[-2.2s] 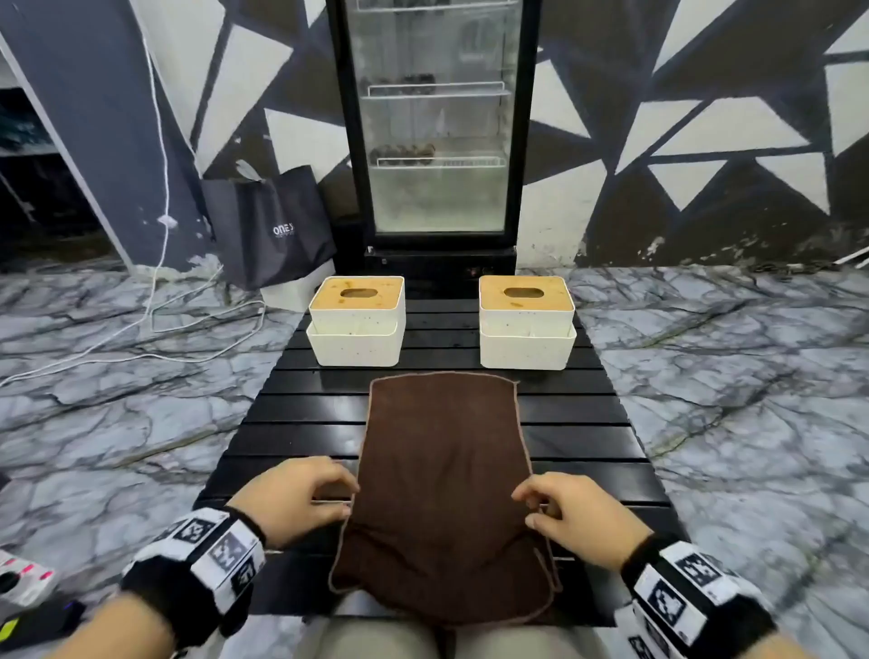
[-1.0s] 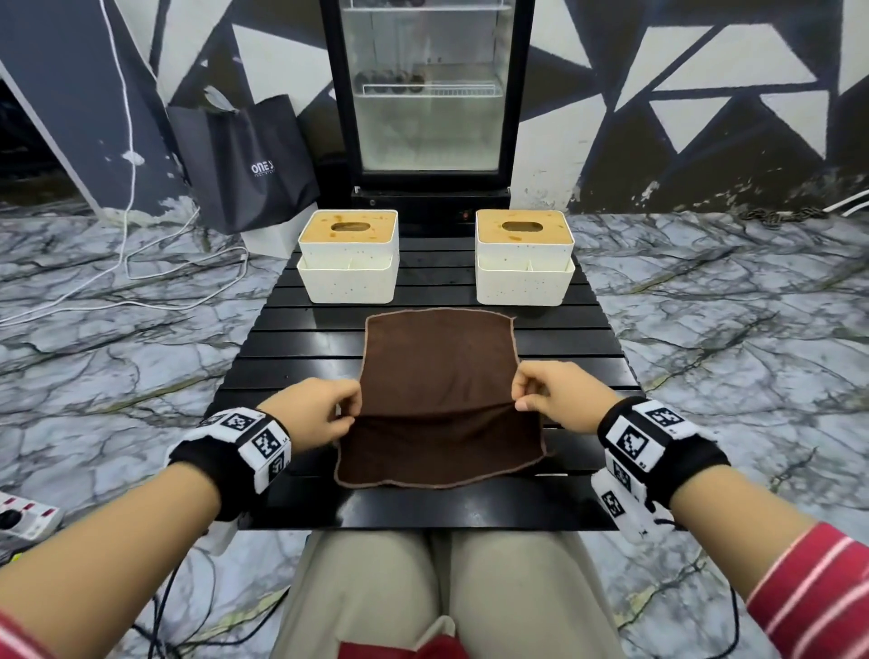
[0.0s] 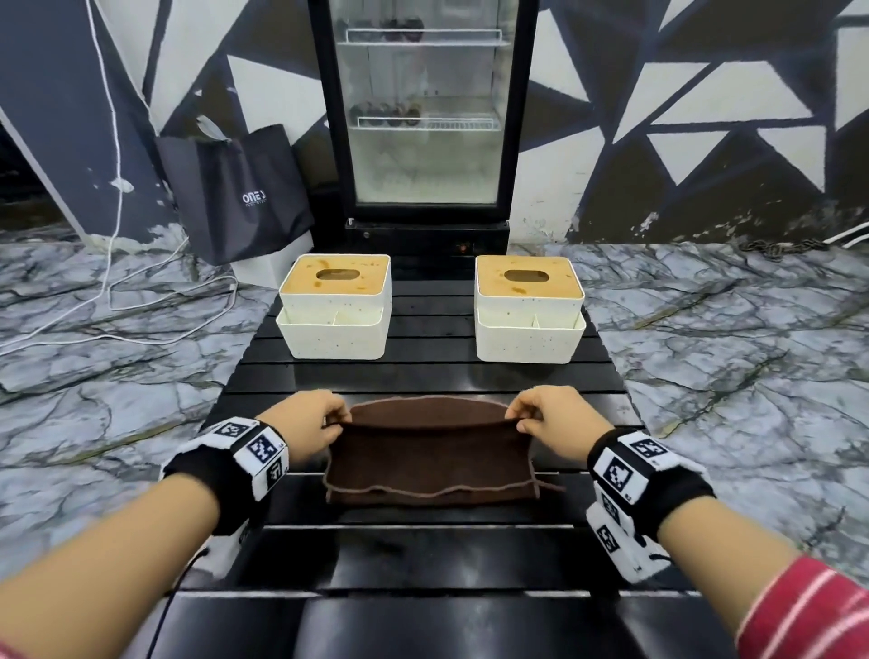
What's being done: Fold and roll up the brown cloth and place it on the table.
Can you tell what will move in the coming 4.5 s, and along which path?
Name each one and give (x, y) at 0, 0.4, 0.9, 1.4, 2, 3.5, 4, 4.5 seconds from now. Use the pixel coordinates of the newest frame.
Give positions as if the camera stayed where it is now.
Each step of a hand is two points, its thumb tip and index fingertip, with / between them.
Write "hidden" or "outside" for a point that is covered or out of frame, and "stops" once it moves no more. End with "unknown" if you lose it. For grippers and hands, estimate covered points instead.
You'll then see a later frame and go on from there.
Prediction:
brown cloth: (432, 451) (431, 450) (428, 448) (430, 451) (435, 482) (418, 467) (373, 466) (390, 466)
left hand: (340, 423)/(348, 420) (350, 419)/(356, 416) (357, 444)/(358, 441) (339, 487)/(348, 479) (326, 486)/(330, 482) (344, 500)/(360, 475) (344, 498)/(355, 464) (344, 497)/(356, 465)
right hand: (519, 423)/(507, 420) (513, 417)/(503, 415) (495, 454)/(489, 443) (527, 490)/(500, 476) (550, 478)/(529, 473) (502, 454)/(482, 452) (409, 468)/(387, 475) (437, 471)/(427, 441)

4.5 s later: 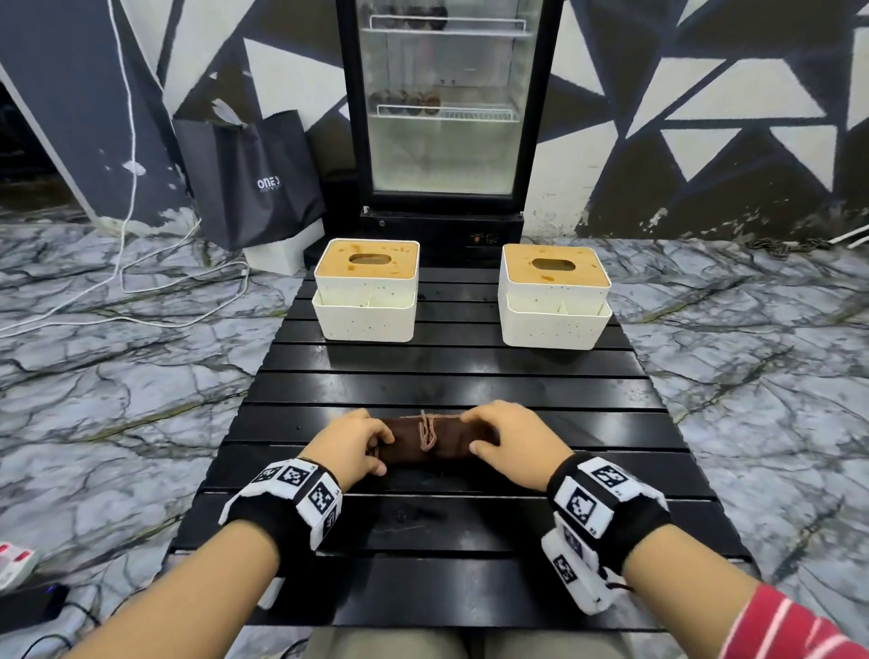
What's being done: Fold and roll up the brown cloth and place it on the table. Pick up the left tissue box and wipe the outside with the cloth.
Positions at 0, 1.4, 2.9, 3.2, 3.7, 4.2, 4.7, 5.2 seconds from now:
brown cloth: (428, 438) (500, 434) (480, 457) (561, 478) (598, 496) hidden hidden hidden
left hand: (383, 466)/(392, 437) (481, 449)/(499, 421) (462, 492)/(439, 416) (552, 516)/(530, 436) (567, 533)/(547, 446) (440, 407)/(438, 354) (341, 313)/(333, 265) (343, 318)/(339, 275)
right hand: (474, 442)/(463, 415) (505, 507)/(522, 437) (472, 467)/(459, 429) (552, 489)/(536, 444) (580, 502)/(565, 456) (492, 401)/(481, 370) (404, 312)/(400, 275) (402, 314)/(399, 277)

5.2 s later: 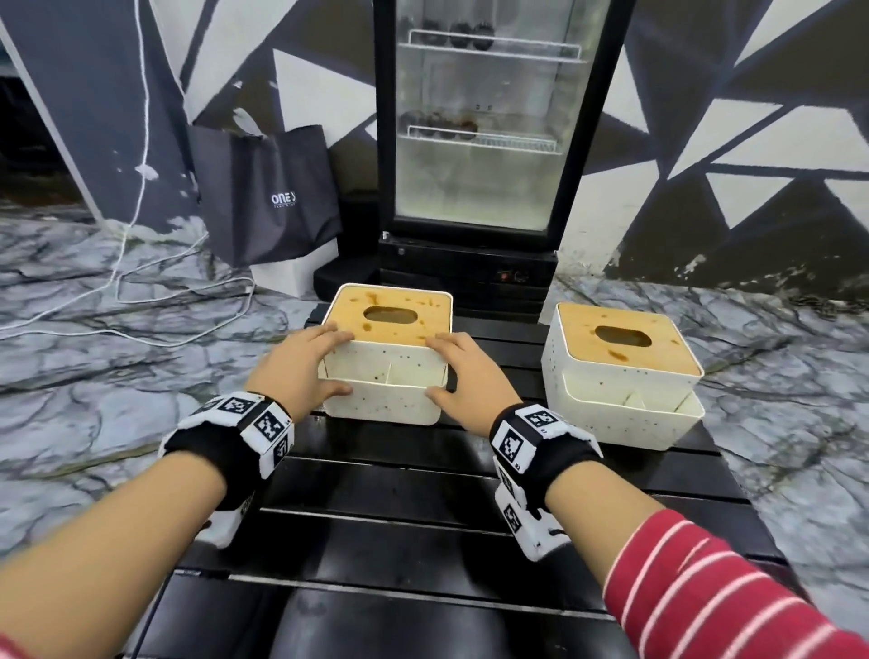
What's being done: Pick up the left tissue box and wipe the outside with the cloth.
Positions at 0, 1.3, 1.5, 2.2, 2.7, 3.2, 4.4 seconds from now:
white tissue box with wooden lid: (387, 355) outside outside (550, 657) (601, 656) outside (618, 629)
left hand: (351, 388)/(351, 330) outside/(475, 622) outside/(487, 635) outside/(649, 561) outside/(663, 514) outside/(641, 500) outside/(623, 470)
right hand: (427, 390)/(427, 339) outside/(625, 656) outside outside/(655, 646) outside/(699, 633) outside/(761, 603) (732, 646)/(696, 547)

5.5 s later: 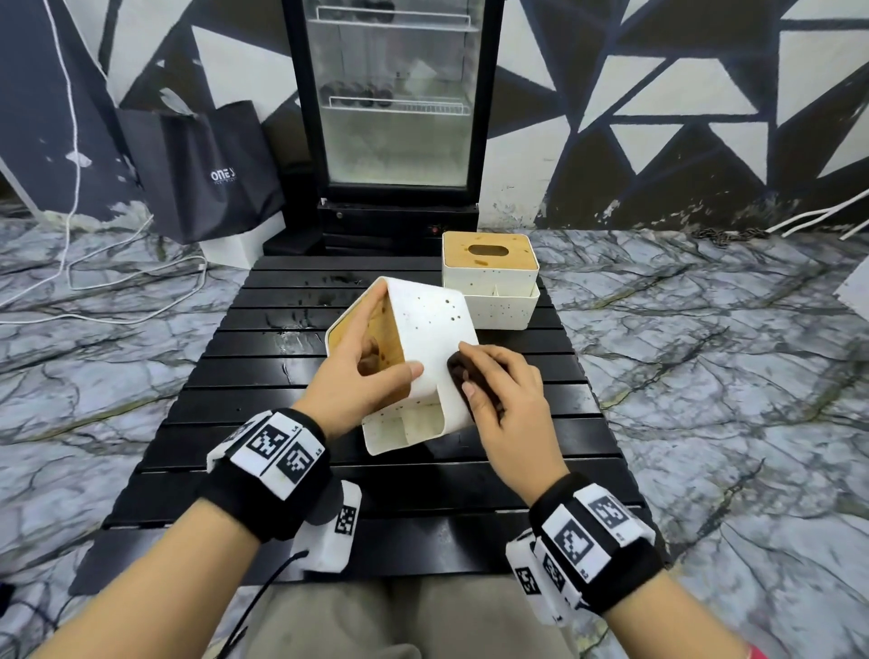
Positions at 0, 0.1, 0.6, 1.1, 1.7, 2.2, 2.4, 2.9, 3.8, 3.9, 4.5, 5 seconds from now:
brown cloth: (470, 379) (471, 380) (472, 348) (471, 317) (449, 313) (451, 315) (442, 304) (481, 360) (446, 361) (450, 340) (442, 320) (447, 324)
left hand: (418, 370)/(387, 279) (423, 368)/(391, 280) (438, 375)/(416, 283) (438, 374)/(420, 282) (443, 373)/(423, 281) (446, 374)/(426, 283) (447, 371)/(425, 282) (438, 359)/(407, 273) (430, 371)/(408, 282) (431, 375)/(408, 286) (439, 378)/(422, 288) (432, 369)/(413, 281)
right hand: (471, 383)/(463, 344) (472, 383)/(463, 344) (472, 351)/(468, 313) (471, 320)/(468, 283) (453, 318)/(446, 277) (453, 320)/(446, 278) (443, 310)/(435, 271) (480, 368)/(475, 330) (445, 368)/(437, 327) (453, 344)/(444, 305) (445, 327)/(435, 285) (448, 328)/(440, 292)

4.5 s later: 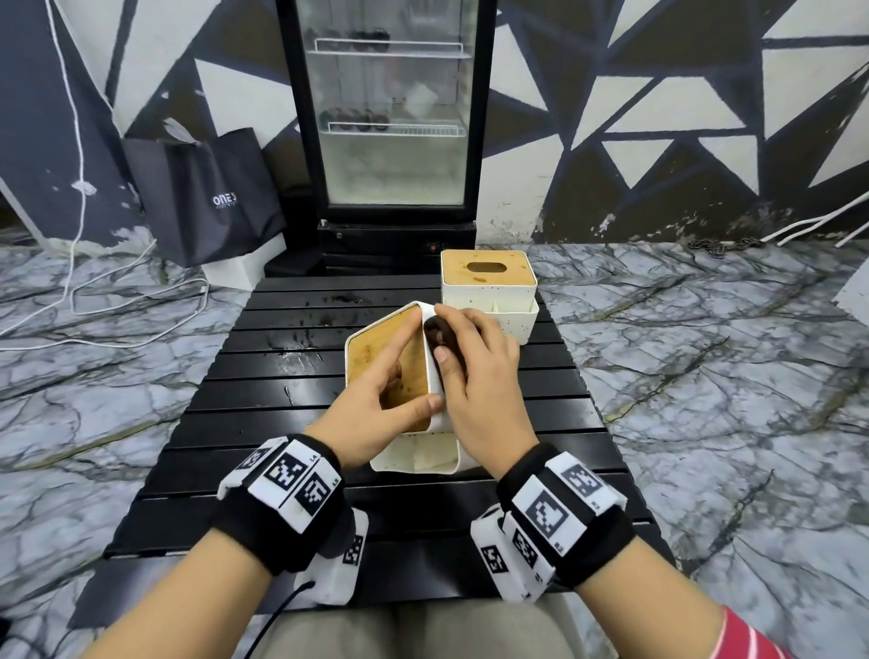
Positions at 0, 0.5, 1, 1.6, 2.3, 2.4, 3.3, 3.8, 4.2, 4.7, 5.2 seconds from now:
brown cloth: (443, 338) (447, 342) (459, 380) (435, 355) (490, 349) (501, 347) (490, 387) (460, 389) (450, 393) (443, 387) (464, 376)
white tissue box with wooden lid: (413, 389) (411, 382) (411, 379) (413, 386) (424, 406) (431, 414) (433, 396) (431, 386) (424, 385) stops
left hand: (441, 396)/(421, 307) (434, 388)/(413, 301) (419, 377)/(392, 297) (428, 396)/(406, 306) (423, 438)/(385, 306) (422, 453)/(416, 325) (454, 424)/(416, 332) (463, 424)/(425, 325) (450, 417)/(417, 323) (439, 409)/(407, 321) (439, 414)/(412, 320)
right hand: (445, 345)/(435, 304) (448, 346)/(440, 310) (463, 391)/(452, 353) (440, 362)/(429, 321) (490, 349)/(481, 311) (500, 347)/(494, 309) (485, 389)/(478, 354) (462, 397)/(452, 355) (453, 398)/(441, 356) (445, 391)/(433, 352) (464, 379)/(456, 344)

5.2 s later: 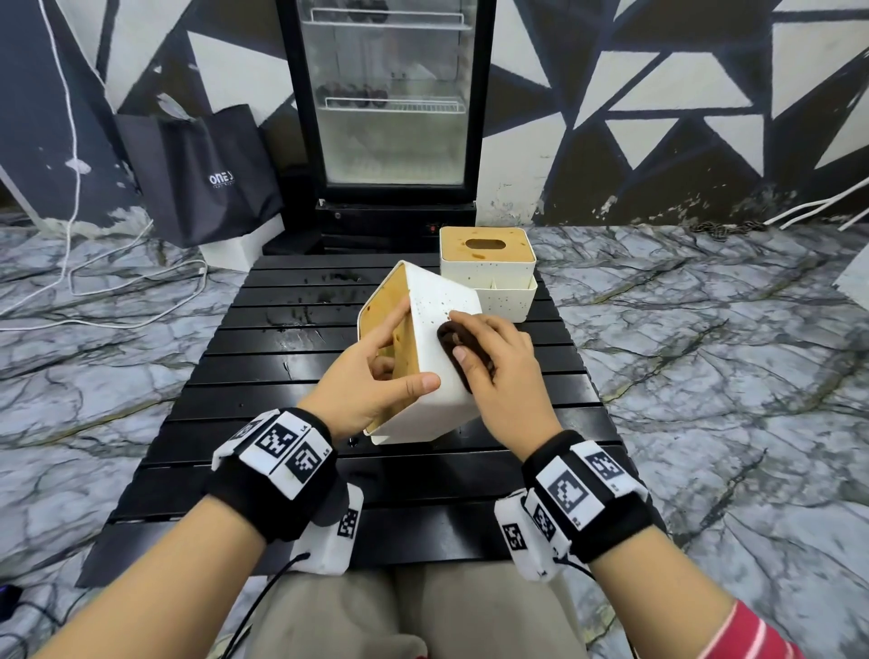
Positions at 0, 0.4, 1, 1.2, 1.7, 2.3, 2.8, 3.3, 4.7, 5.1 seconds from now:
brown cloth: (460, 347) (451, 362) (462, 329) (472, 329) (476, 324) (448, 333) (441, 342) (448, 297) (469, 360) (465, 368)
left hand: (435, 382)/(409, 292) (420, 374)/(390, 290) (434, 382)/(416, 297) (440, 384)/(420, 295) (449, 387)/(430, 295) (454, 378)/(428, 290) (444, 374)/(418, 288) (453, 381)/(429, 289) (442, 372)/(408, 288) (446, 376)/(410, 288)
right hand: (460, 350)/(452, 315) (450, 363)/(441, 327) (464, 331)/(457, 295) (469, 333)/(464, 296) (478, 329)/(469, 290) (453, 340)/(439, 297) (446, 352)/(428, 310) (454, 301)/(440, 263) (476, 368)/(467, 327) (468, 376)/(456, 335)

